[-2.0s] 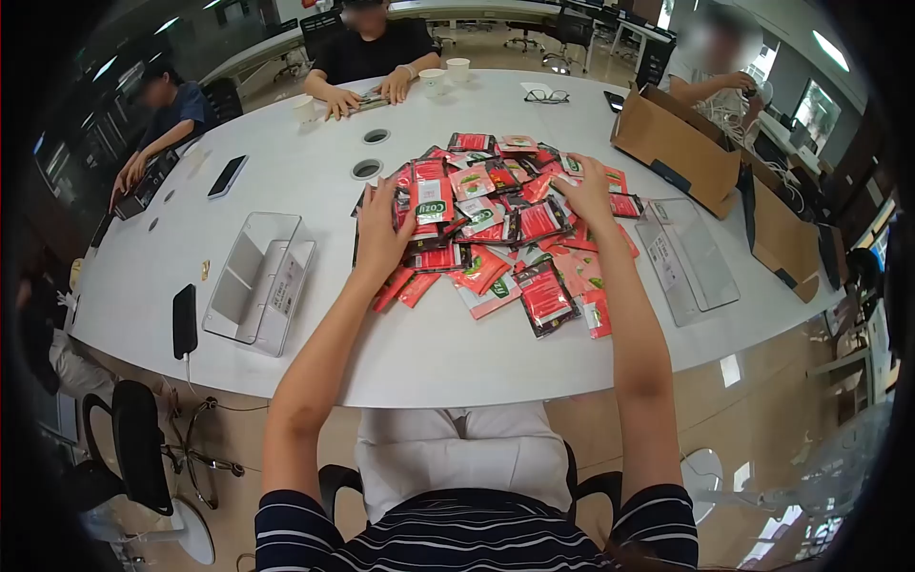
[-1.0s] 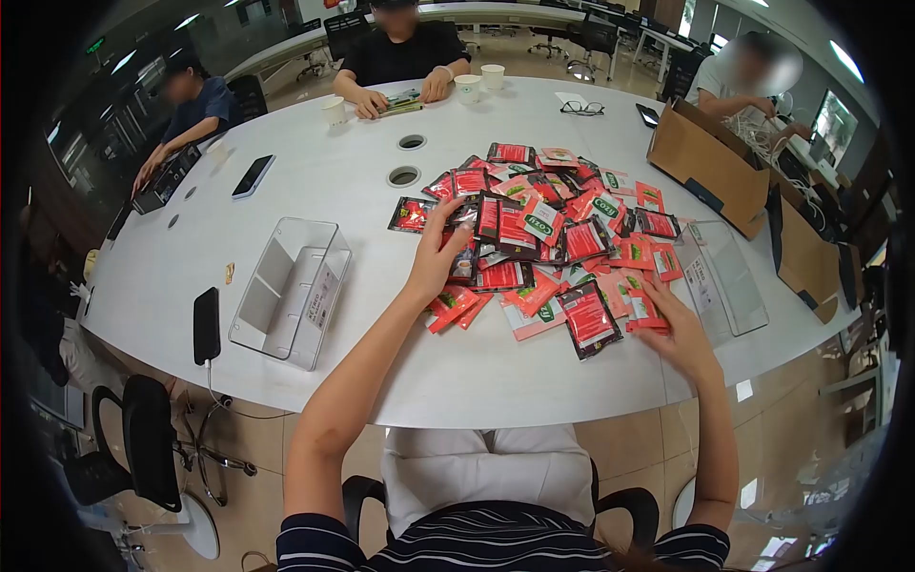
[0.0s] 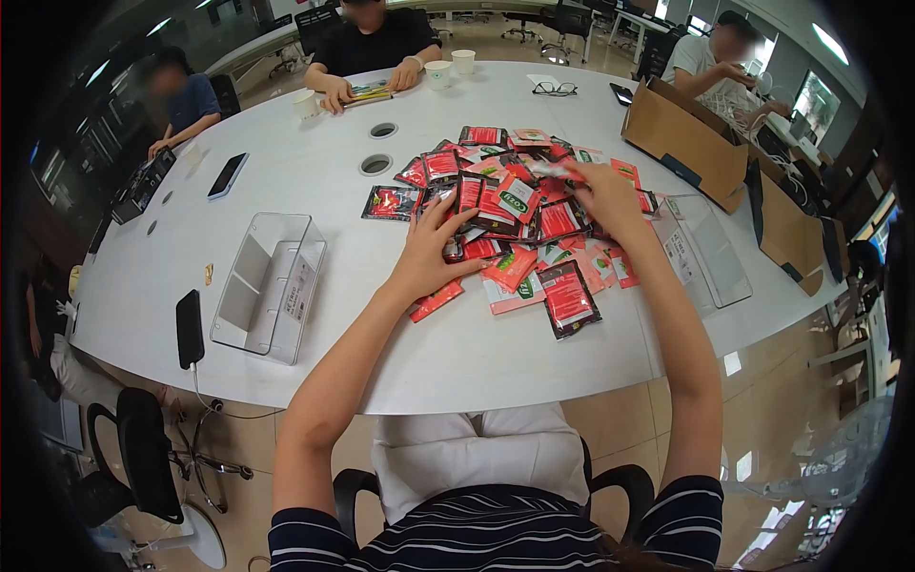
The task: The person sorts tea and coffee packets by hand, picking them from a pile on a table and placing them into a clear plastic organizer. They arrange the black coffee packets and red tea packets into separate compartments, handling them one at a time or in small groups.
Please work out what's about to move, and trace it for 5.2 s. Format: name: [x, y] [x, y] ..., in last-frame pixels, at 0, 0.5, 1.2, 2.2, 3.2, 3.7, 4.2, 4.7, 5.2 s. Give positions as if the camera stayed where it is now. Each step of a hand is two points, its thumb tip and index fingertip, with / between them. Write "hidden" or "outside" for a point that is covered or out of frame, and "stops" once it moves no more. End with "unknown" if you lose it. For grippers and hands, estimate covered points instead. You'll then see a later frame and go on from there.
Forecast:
red tea packet: [553, 170] [549, 199] [549, 199] [549, 199] hidden hidden hidden hidden hidden
black and red coffee packet: [568, 297] [567, 302] [583, 232] [534, 154] stops
left hand: [483, 268]/[476, 210] [481, 267]/[474, 211] [480, 266]/[474, 211] [473, 240]/[458, 198] [439, 180]/[428, 168] [438, 181]/[431, 172] [441, 183]/[435, 176] stops
right hand: [572, 193]/[567, 160] [591, 343]/[553, 295] [592, 241]/[577, 206] [564, 164]/[565, 147] [594, 149]/[592, 147] [609, 162]/[630, 164] [569, 162]/[565, 168] [598, 152]/[585, 156] [602, 149]/[602, 135]

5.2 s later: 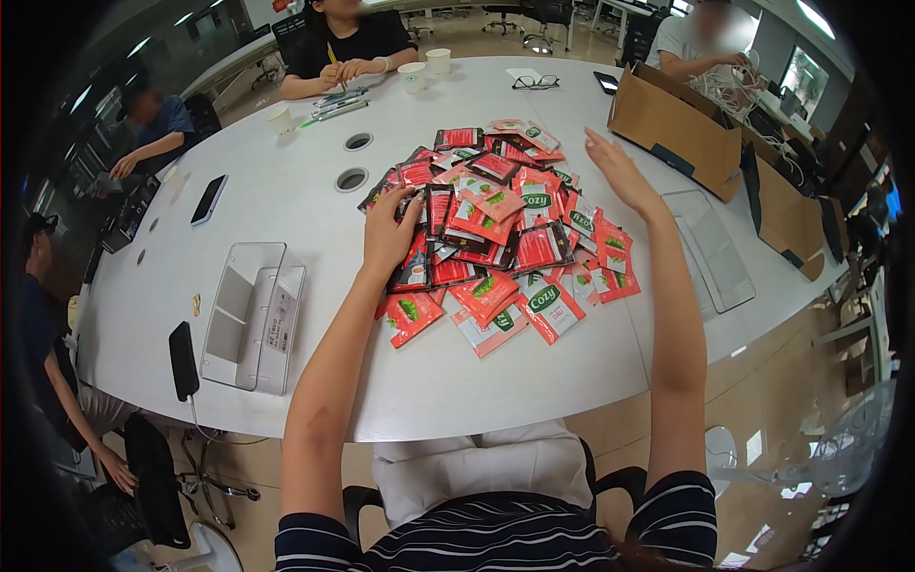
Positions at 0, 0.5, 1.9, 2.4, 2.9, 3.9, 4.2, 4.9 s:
clear plastic organizer bin: [253, 316] [253, 316] [253, 316] [253, 316] [251, 336] [401, 401] [405, 383] [407, 359]
clear plastic organizer bin: [708, 253] [708, 253] [708, 253] [699, 284] [687, 309] [601, 363] [590, 351] [586, 332]
pile of tea and coffee packets: [493, 230] [492, 228] [483, 214] stops
left hand: [418, 201]/[410, 190] [413, 201]/[407, 190] [384, 404]/[345, 336] [297, 342]/[258, 311] [266, 376]/[253, 356] [385, 454]/[394, 444] [393, 441]/[395, 430] [391, 417]/[398, 406]
right hand: [585, 147]/[585, 130] [568, 303]/[591, 226] [705, 303]/[709, 302] [669, 301]/[688, 284] [678, 351]/[693, 348] [590, 427]/[603, 414] [576, 414]/[588, 401] [568, 391]/[580, 380]

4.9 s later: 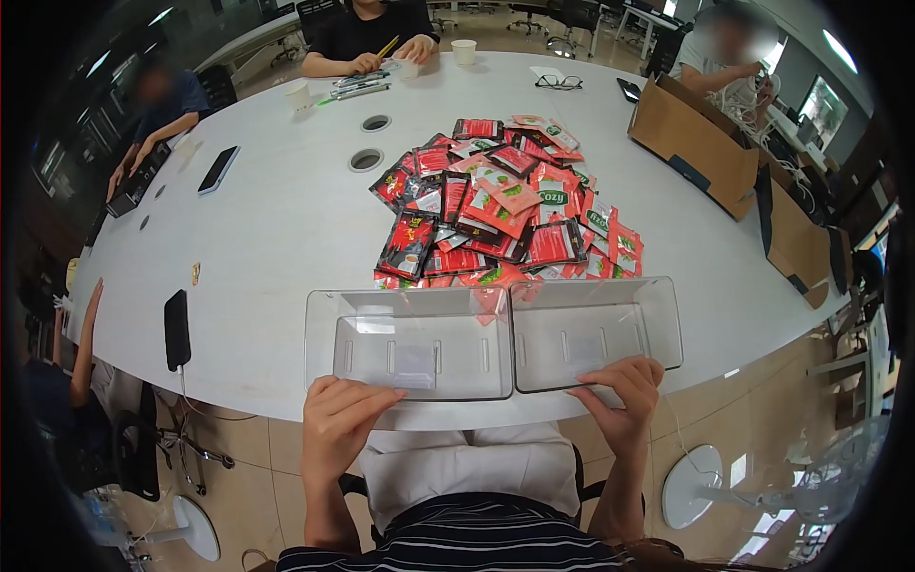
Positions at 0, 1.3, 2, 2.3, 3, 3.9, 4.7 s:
black and red coffee packet: [553, 243] [553, 243] [555, 250] [568, 226] [486, 188] [446, 291] [421, 304]
black and red coffee packet: [407, 245] [407, 245] [407, 245] [407, 245] [357, 211] [367, 306] [367, 302]
left hand: [388, 404]/[397, 393] [323, 382]/[312, 305] [333, 385]/[320, 311] [288, 273]/[302, 230] [363, 218]/[357, 203] [365, 310]/[362, 285] [366, 303]/[383, 271]
right hand: [572, 393]/[586, 382] [555, 261]/[562, 220] [569, 273]/[560, 226] [592, 233]/[575, 197] [537, 201]/[507, 199] [447, 295]/[444, 287] [429, 308]/[435, 291]

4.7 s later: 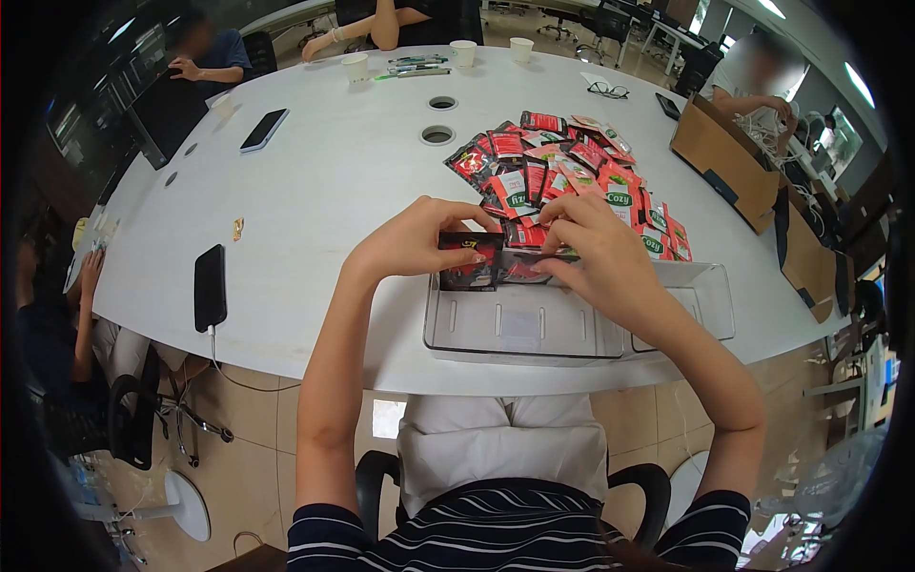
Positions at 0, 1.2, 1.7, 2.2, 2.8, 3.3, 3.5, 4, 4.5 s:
black and red coffee packet: [526, 267] [472, 271] [470, 271] hidden hidden hidden hidden hidden hidden
black and red coffee packet: hidden hidden hidden hidden [550, 168] [525, 177] [516, 175] [545, 142] [468, 266]
black and red coffee packet: hidden hidden hidden [478, 167] [469, 163] [483, 178] [472, 186] [420, 148] [415, 144]
left hand: [474, 261]/[493, 232] [468, 262]/[476, 253] [465, 258]/[475, 249] [479, 233]/[496, 215] [458, 172]/[478, 173] [468, 185]/[454, 146] [468, 198]/[463, 171] [413, 148]/[402, 137] [430, 163]/[396, 136]
right hand: [546, 267]/[557, 252] [486, 287]/[485, 230] [482, 288]/[484, 231] [557, 225]/[553, 187] [548, 158]/[560, 159] [526, 155]/[536, 165] [504, 158]/[511, 178] [556, 145]/[553, 132] [488, 301]/[475, 269]

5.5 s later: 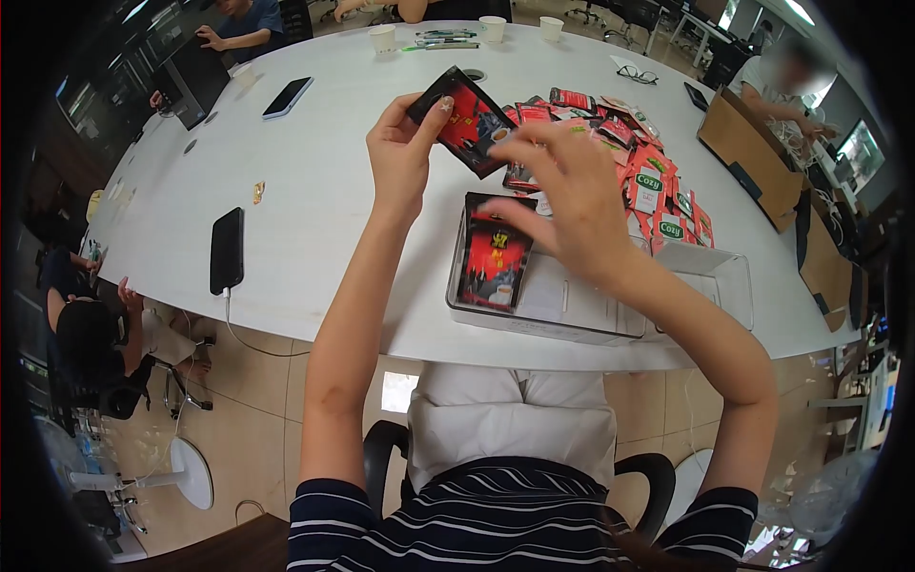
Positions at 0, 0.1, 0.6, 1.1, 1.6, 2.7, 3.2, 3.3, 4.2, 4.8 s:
black and red coffee packet: [497, 210] [497, 210] [497, 210] [497, 210] [500, 221] [495, 229] [498, 230] [499, 229] [501, 230] [501, 209]
black and red coffee packet: [466, 122] [483, 130] [581, 161] [493, 277] [491, 278] [494, 239] [496, 238] [497, 236] [498, 238] [494, 271]
left hand: [447, 104]/[445, 98] [456, 110]/[455, 103] [489, 131]/[513, 140] [520, 194]/[539, 205] [521, 184]/[543, 207] [495, 255]/[529, 208] [511, 231]/[511, 225] [511, 231]/[511, 226] [516, 191]/[525, 201] [474, 149]/[483, 151]
right hand: [499, 211]/[502, 140] [494, 176]/[503, 106] [581, 161]/[601, 118] [535, 281]/[552, 256] [505, 291]/[515, 257] [499, 299]/[491, 266] [492, 309]/[493, 270] [494, 310]/[493, 270] [505, 310]/[501, 274] [552, 166]/[562, 160]

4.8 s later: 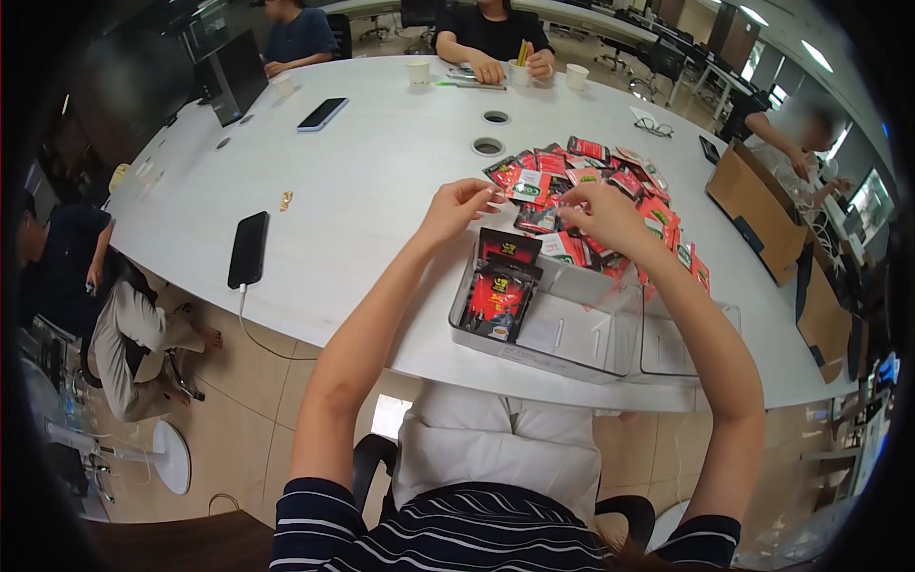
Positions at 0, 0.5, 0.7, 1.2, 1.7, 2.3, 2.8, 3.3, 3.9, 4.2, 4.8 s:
black and red coffee packet: [540, 216] [551, 206] [559, 197] [538, 157] [511, 164] [558, 243] [504, 291] [495, 296] [498, 281] [502, 288] [547, 316]
black and red coffee packet: hidden hidden hidden [516, 176] [493, 176] [466, 149] [470, 164] [525, 199] [528, 201] [513, 184] [533, 186]
left hand: [491, 189]/[499, 192] [495, 186]/[500, 181] [493, 187]/[498, 183] [499, 180]/[488, 157] [500, 186]/[502, 170] [463, 162]/[466, 156] [472, 173]/[472, 169] [517, 204]/[526, 202] [520, 206]/[528, 208] [511, 194]/[516, 189] [522, 203]/[526, 194]
right hand: [559, 212]/[569, 207] [549, 230]/[571, 186] [567, 218]/[574, 178] [540, 163]/[539, 149] [519, 174]/[516, 142] [576, 234]/[585, 206] [516, 316]/[505, 259] [490, 366]/[489, 328] [492, 333]/[484, 294] [491, 347]/[483, 309] [545, 228]/[563, 179]

